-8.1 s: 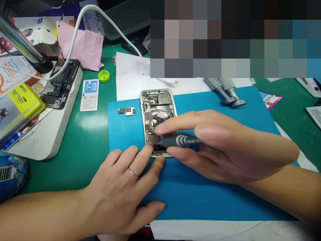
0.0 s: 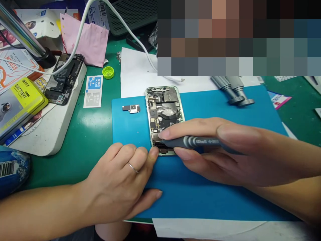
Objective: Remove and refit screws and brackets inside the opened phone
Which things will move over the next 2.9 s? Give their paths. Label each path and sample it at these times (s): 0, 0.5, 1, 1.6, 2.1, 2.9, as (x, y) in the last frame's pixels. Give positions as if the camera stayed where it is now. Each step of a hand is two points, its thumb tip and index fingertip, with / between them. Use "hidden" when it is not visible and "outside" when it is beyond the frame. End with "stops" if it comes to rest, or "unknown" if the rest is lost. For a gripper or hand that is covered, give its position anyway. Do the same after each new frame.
grey screwdriver with white rings: hidden hidden hidden (184, 139) (188, 135) (188, 132)
left hand: (162, 190)/(157, 150) (163, 193)/(157, 152) (162, 191)/(156, 154) (163, 191)/(157, 152) (163, 191)/(157, 151) (165, 197)/(157, 152)

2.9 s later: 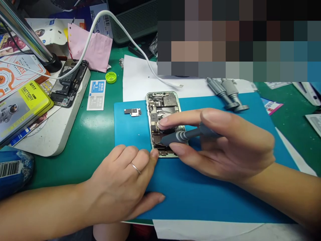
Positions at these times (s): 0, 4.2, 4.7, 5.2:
grey screwdriver with white rings: (187, 135) hidden hidden (218, 135)
left hand: (165, 198)/(158, 154) (123, 134)/(118, 132) (123, 132)/(119, 131) (122, 131)/(119, 134)

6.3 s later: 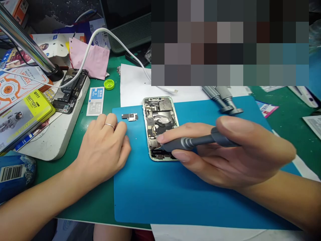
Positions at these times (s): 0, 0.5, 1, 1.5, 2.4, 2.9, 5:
grey screwdriver with white rings: (197, 142) (199, 141) (203, 137) (188, 130) (188, 129) (191, 130) (213, 135)
left hand: (124, 135)/(119, 138) (124, 136)/(120, 139) (137, 162)/(143, 154) (141, 166)/(154, 147) (141, 168)/(153, 154) (143, 177)/(159, 155) (132, 140)/(139, 140)

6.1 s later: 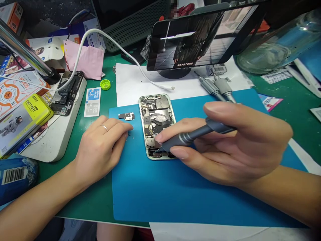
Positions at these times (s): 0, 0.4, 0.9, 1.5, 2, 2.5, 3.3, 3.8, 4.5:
grey screwdriver with white rings: (194, 135) (195, 135) (194, 135) (201, 120) hidden hidden (221, 89) (207, 91) (207, 91)
left hand: (126, 134)/(133, 131) (127, 134)/(133, 131) (128, 134)/(133, 130) (148, 180)/(156, 166) (148, 181)/(153, 155) (148, 180)/(151, 156) (144, 177)/(150, 153) (143, 176)/(152, 152) (143, 175)/(153, 151)

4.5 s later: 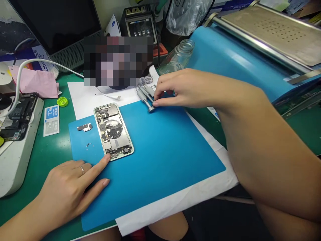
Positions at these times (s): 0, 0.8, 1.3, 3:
dark precision screwdriver: (152, 96) (161, 89) (157, 76) hidden
right hand: (154, 106)/(157, 106) (167, 77)/(176, 85) (160, 60)/(158, 62) unknown

